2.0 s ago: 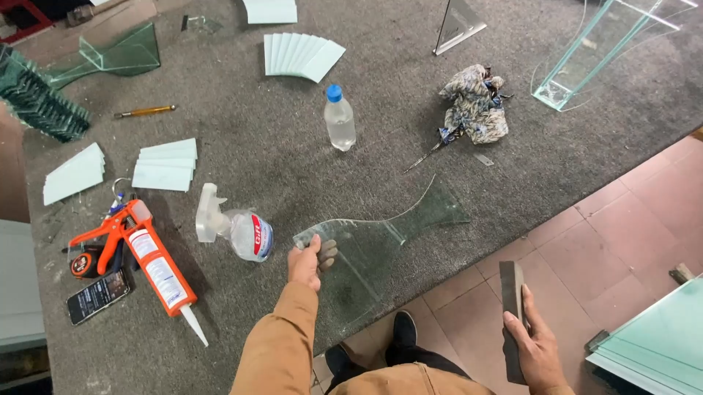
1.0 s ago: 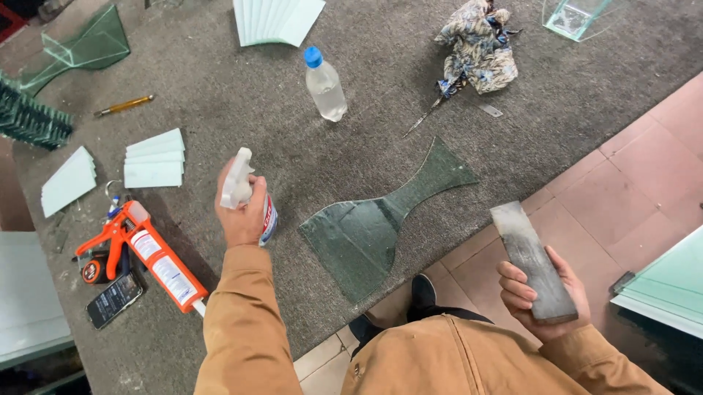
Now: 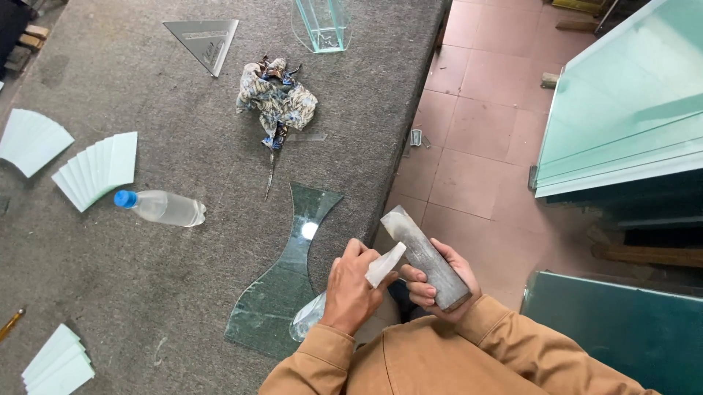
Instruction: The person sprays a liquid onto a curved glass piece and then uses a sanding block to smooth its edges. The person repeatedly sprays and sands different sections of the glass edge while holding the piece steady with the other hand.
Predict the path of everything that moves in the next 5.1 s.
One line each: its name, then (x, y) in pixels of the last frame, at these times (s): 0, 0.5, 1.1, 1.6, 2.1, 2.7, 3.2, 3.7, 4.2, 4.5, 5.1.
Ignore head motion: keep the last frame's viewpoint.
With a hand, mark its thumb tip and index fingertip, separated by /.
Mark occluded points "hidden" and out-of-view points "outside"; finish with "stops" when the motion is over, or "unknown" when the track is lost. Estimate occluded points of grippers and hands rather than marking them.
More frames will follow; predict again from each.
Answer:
curved vase-shaped glass piece: (288, 274) (288, 274) (288, 274) (293, 268) (297, 261) (303, 254) (296, 260) (303, 291) (302, 292) (302, 286) (299, 284)
clear spray bottle with red label: (335, 298) (187, 345) (136, 385) stops
gray rectangular sanding block: (426, 258) (424, 256) (400, 258) (393, 270) (338, 331) (313, 309) (322, 325) (370, 341) (354, 392) (341, 356) (341, 359)
left hand: (396, 275)/(381, 270) (182, 311)/(159, 314) (195, 385)/(191, 394) (263, 320)/(279, 326) (267, 314)/(278, 317) (280, 309)/(293, 311) (270, 313)/(283, 317) (277, 359)/(272, 376) (290, 327)/(262, 305) stops
right hand: (430, 242)/(413, 258) (425, 241)/(405, 252) (400, 247)/(394, 262) (391, 262)/(389, 271) (359, 351)/(327, 318) (326, 327)/(304, 296) (336, 347)/(312, 309) (380, 365)/(366, 323) outside/(352, 382) (345, 386)/(341, 353) (345, 379)/(340, 350)

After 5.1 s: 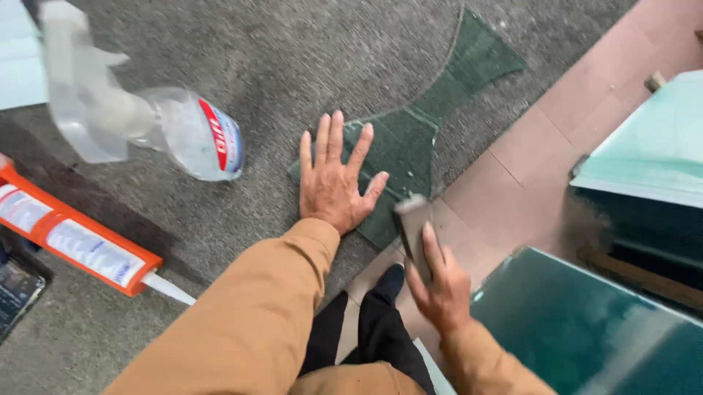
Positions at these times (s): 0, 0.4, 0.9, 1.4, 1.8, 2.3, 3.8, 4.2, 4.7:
gray rectangular sanding block: (417, 239) (429, 224) (419, 239) (416, 260) (431, 249) (443, 189) (407, 231) (414, 221) (423, 236)
left hand: (385, 173)/(370, 126) (387, 178)/(370, 129) (388, 179)/(370, 130) (385, 176)/(373, 127) (391, 179)/(376, 128) (392, 177)/(381, 124) (390, 170)/(381, 120) (392, 169)/(382, 117) (390, 178)/(381, 125)
right hand: (409, 262)/(426, 228) (419, 251)/(438, 211) (403, 264)/(426, 226) (407, 285)/(424, 247) (423, 277)/(437, 235) (433, 213)/(450, 170) (392, 255)/(418, 221) (397, 243)/(425, 213) (413, 261)/(429, 223)

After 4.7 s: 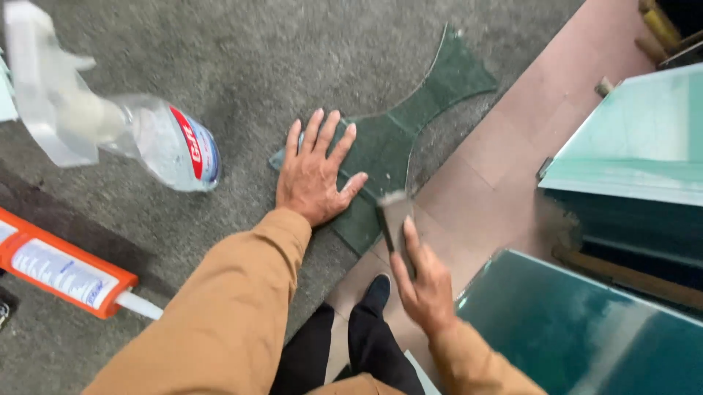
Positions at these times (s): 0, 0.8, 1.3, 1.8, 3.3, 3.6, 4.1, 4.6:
curved vase-shaped glass piece: (382, 137) (386, 141) (397, 172) (392, 174) (393, 169) stops
gray rectangular sanding block: (401, 233) (479, 163) (408, 244) (423, 194) (461, 156) (470, 161) (501, 135) (486, 149)
left hand: (365, 179)/(352, 129) (375, 164)/(350, 118) (365, 187)/(358, 148) (364, 185)/(360, 146) (359, 185)/(352, 145) (357, 187)/(350, 147) (358, 184)/(351, 145) (355, 188)/(345, 150)
right hand: (393, 258)/(405, 220) (474, 187)/(489, 143) (409, 269)/(412, 230) (419, 219)/(427, 182) (447, 177)/(472, 147) (451, 181)/(479, 154) (482, 146)/(513, 124) (464, 164)/(496, 141)

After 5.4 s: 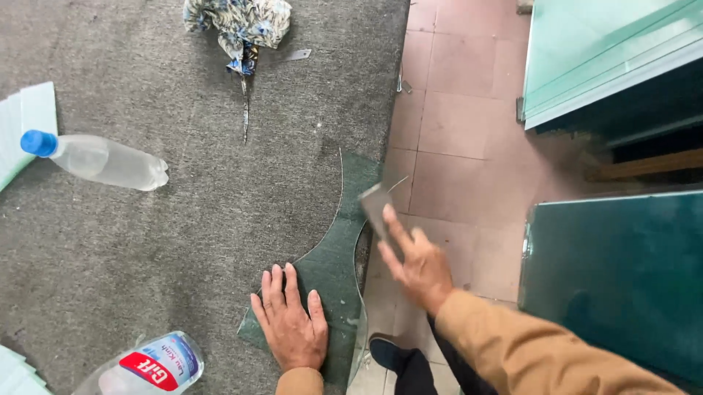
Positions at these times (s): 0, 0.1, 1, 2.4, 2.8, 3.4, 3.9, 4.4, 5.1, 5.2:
curved vase-shaped glass piece: (333, 258) (332, 258) (326, 268) (328, 268) (326, 267) (325, 272) (317, 279) (324, 269) (294, 272) (296, 266)
gray rectangular sanding block: (383, 219) (380, 246) (368, 272) (378, 346) (371, 309) (388, 187) (531, 197) (543, 238) (373, 332) (337, 369)
left hand: (313, 292)/(288, 267) (314, 292)/(288, 266) (313, 289)/(289, 265) (322, 288)/(291, 260) (320, 293)/(291, 263) (320, 294)/(291, 264) (328, 302)/(283, 277) (357, 360)/(336, 324) (269, 341)/(278, 329) (273, 345)/(276, 329)
right hand: (383, 247)/(388, 210) (382, 273)/(383, 237) (375, 296)/(364, 260) (382, 373)/(374, 337) (380, 333)/(369, 297) (390, 208)/(383, 171) (521, 197)/(543, 165) (540, 252)/(549, 222) (397, 364)/(362, 300) outside/(323, 347)

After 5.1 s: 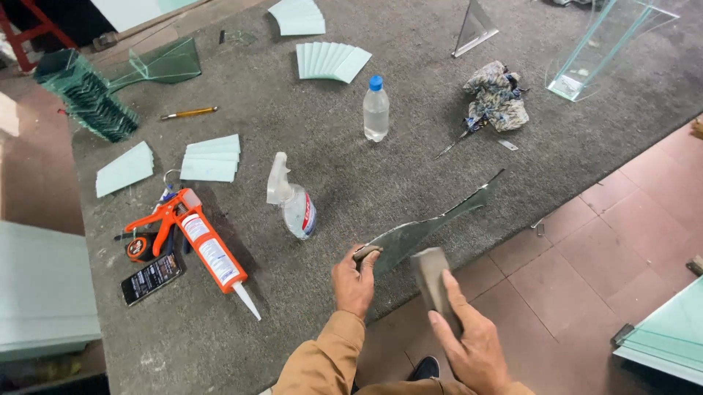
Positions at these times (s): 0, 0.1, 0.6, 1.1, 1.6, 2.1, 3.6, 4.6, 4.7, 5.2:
gray rectangular sanding block: (437, 292) (407, 287) (377, 287) (380, 275) (411, 229) (429, 245) (376, 251) (378, 268) (379, 253) (380, 283)
left hand: (373, 250)/(379, 250) (374, 253)/(379, 249) (378, 263)/(380, 250) (372, 270)/(380, 259) (370, 259)/(377, 253) (370, 265)/(373, 266) (382, 264)/(380, 267) (380, 273)/(384, 253) (385, 265)/(383, 261) (382, 266)/(384, 268)
right hand: (434, 318)/(447, 272) (406, 314)/(413, 269) (374, 314)/(384, 269) (376, 302)/(387, 253) (401, 241)/(416, 214) (427, 254)/(426, 223) (370, 264)/(380, 227) (374, 289)/(379, 241) (370, 271)/(381, 232) (375, 305)/(382, 260)

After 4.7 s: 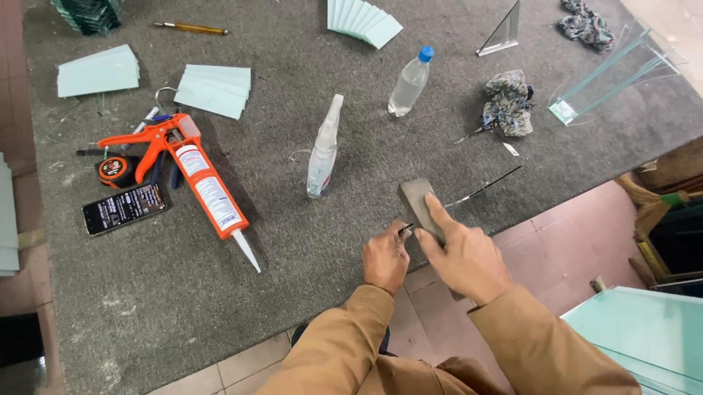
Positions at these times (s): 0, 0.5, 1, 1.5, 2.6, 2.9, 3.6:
curved vase-shaped glass piece: (456, 203) (454, 208) (451, 207) (450, 207) (427, 212) (423, 204) (421, 208)
gray rectangular sanding block: (427, 219) (428, 248) (429, 233) (446, 210) (473, 208) (491, 242) (480, 237)
left hand: (406, 235)/(402, 232) (405, 235)/(404, 238) (403, 237)/(400, 237) (394, 230)/(395, 227) (388, 227)/(387, 227) (379, 211)/(384, 213) (381, 207)/(377, 210)
right hand: (420, 235)/(428, 199) (425, 268)/(429, 226) (429, 254)/(433, 211) (440, 227)/(450, 191) (474, 216)/(475, 195) (488, 250)/(493, 228) (481, 238)/(479, 210)

